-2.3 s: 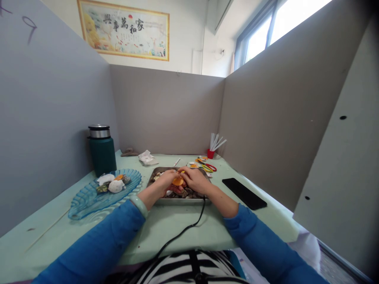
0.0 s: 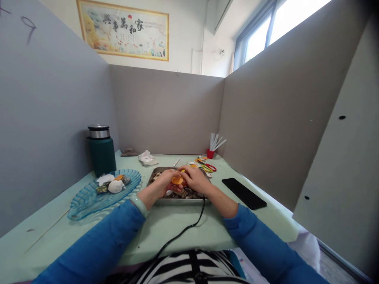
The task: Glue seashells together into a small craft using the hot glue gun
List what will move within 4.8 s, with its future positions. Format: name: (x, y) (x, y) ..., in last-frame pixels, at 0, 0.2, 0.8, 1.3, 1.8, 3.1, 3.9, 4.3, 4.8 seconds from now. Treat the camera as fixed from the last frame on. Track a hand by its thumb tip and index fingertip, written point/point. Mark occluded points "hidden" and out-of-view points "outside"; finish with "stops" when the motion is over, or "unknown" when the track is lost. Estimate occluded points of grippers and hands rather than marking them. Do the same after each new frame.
right hand: (182, 173)/(179, 171) (182, 173)/(181, 172) (183, 170)/(184, 174) (182, 171)/(184, 176) stops

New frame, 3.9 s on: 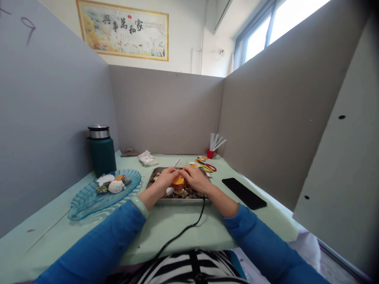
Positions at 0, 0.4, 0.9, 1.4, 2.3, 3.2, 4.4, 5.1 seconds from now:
left hand: (181, 171)/(179, 174) (182, 171)/(179, 175) (183, 171)/(179, 175) (182, 171)/(179, 175) (183, 168)/(185, 174) stops

